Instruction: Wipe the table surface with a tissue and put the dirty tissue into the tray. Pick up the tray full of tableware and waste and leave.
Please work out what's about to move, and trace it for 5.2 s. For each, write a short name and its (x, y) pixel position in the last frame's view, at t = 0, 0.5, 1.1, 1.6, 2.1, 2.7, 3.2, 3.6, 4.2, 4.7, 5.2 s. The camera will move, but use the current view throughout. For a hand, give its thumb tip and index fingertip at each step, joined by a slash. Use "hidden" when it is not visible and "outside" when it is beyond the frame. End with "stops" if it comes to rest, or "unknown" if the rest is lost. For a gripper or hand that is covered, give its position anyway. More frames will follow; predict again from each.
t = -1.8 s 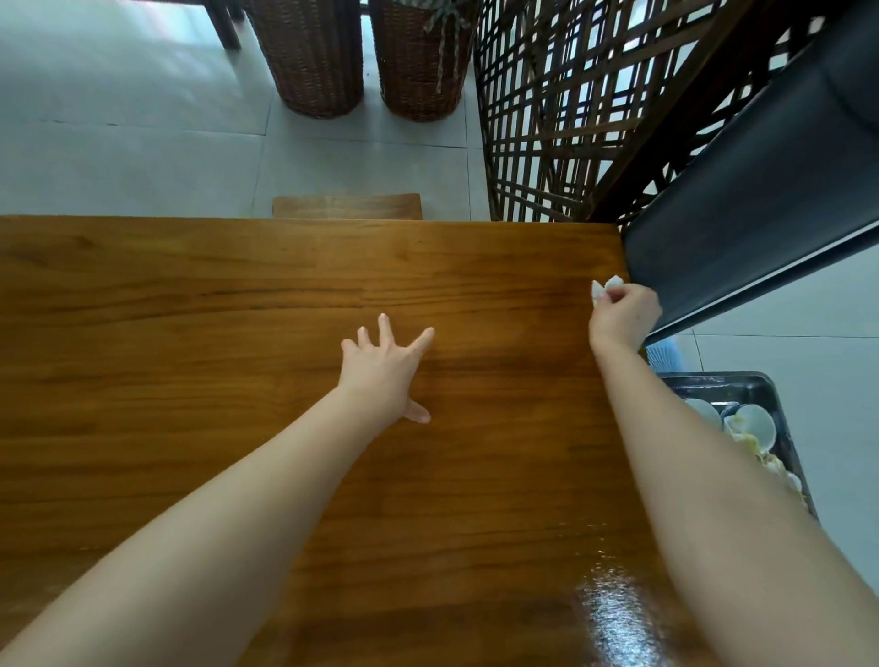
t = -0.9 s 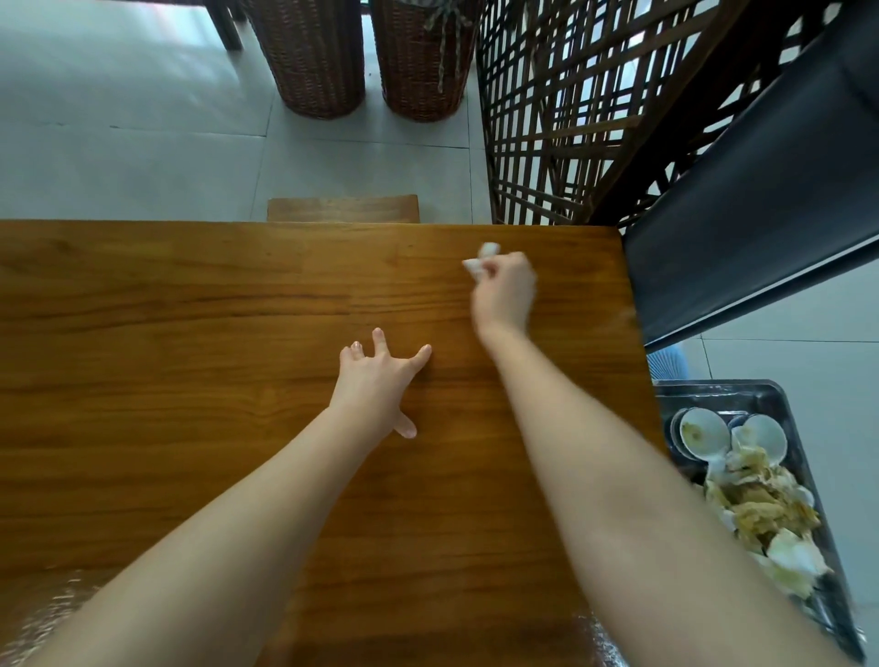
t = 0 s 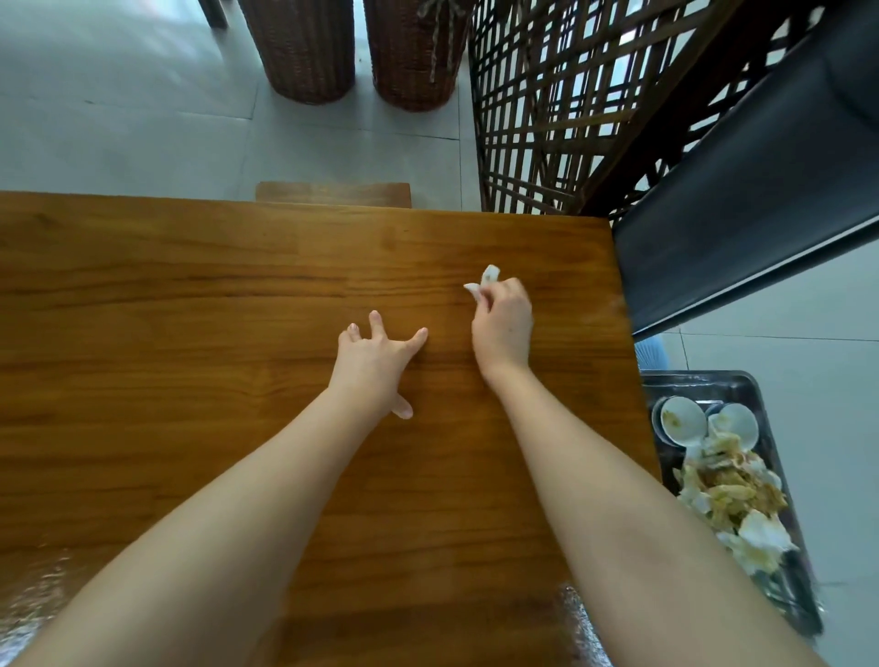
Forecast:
small crumpled white tissue: (485, 282) (608, 335) (567, 413) (533, 520) (750, 604) outside outside outside hidden hidden hidden
left hand: (409, 409)/(422, 320) (410, 409)/(422, 319) (409, 409)/(420, 323) (426, 503)/(422, 435) (491, 581)/(486, 508) (621, 661)/(622, 582) outside/(683, 612) (795, 637)/(765, 563) outside/(787, 643) outside outside
right hand: (481, 292)/(479, 285) (606, 343)/(604, 340) (559, 424)/(561, 414) (527, 532)/(525, 516) (745, 624)/(734, 610) outside outside outside outside outside outside

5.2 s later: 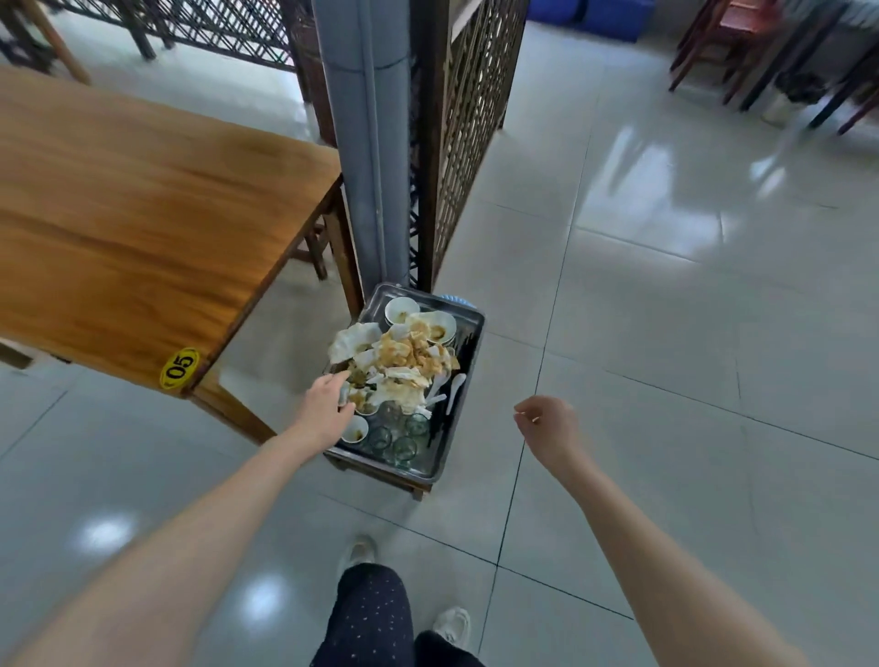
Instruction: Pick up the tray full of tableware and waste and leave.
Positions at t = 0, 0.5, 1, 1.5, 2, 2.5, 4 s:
left hand: (350, 398)/(344, 368) (361, 376)/(350, 360) (352, 323)/(336, 313) (346, 388)/(325, 391) (372, 421)/(348, 426) (368, 464)/(344, 464) (371, 463)/(332, 453)
right hand: (521, 415)/(516, 411) (525, 364)/(514, 364) (525, 251)/(515, 256) (455, 260)/(446, 268) (435, 276)/(426, 283) (439, 305)/(420, 293) (424, 287)/(409, 272)

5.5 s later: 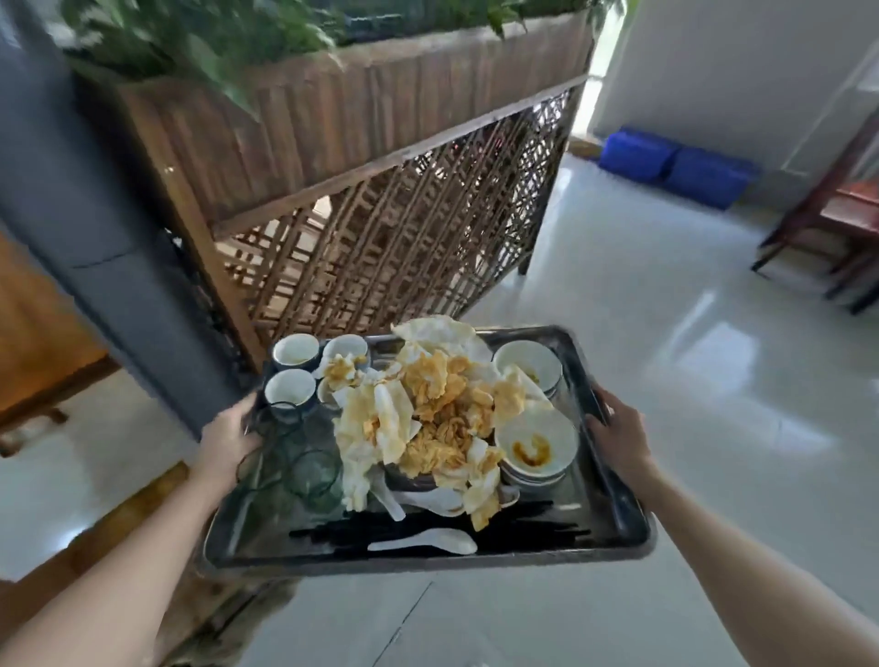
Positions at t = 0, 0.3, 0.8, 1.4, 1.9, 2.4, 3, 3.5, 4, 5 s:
metal tray of dirty tableware and waste: (429, 443) (562, 402) (648, 335) (698, 214) (727, 147) (718, 113) (725, 98) (739, 90) (751, 86) (764, 90)
left hand: (274, 432)/(265, 396) (418, 365)/(410, 330) (543, 283)/(542, 258) (613, 176)/(614, 160) (665, 118)/(660, 112) (673, 89)/(669, 82) (684, 79)/(684, 73) (703, 74)/(704, 66) (713, 72)/(716, 67) (732, 79)/(734, 73)
right hand: (589, 423)/(587, 386) (722, 417)/(725, 385) (789, 371)/(800, 348) (810, 238)/(825, 224) (819, 160)/(829, 147) (795, 123)/(805, 114) (790, 105)/(795, 99) (796, 97)/(799, 93) (803, 92)/(806, 89) (809, 95)/(810, 94)

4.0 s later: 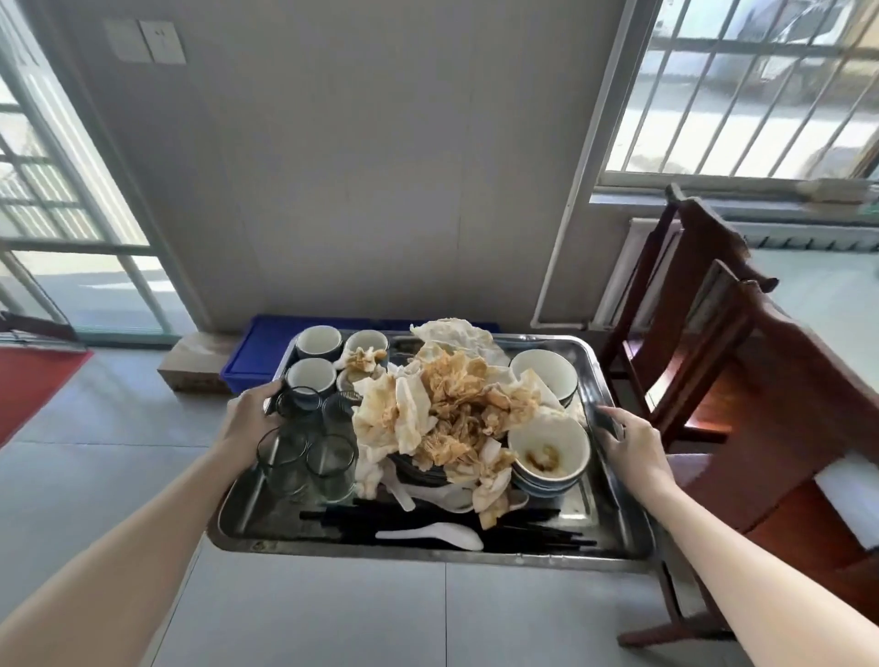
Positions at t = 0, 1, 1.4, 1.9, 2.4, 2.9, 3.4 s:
metal tray of dirty tableware and waste: (435, 443) (459, 288) (446, 304) (433, 347) (435, 358) (437, 355) (437, 351)
left hand: (285, 421)/(288, 386) (380, 277)/(377, 260) (382, 291)/(381, 275) (376, 335)/(378, 322) (380, 351)/(381, 337) (385, 347)/(385, 332) (383, 339)/(385, 330)
right hand: (596, 435)/(594, 413) (544, 278)/(543, 271) (517, 299)/(518, 293) (495, 342)/(495, 335) (491, 354)/(491, 347) (494, 352)/(494, 345) (493, 346)/(494, 340)

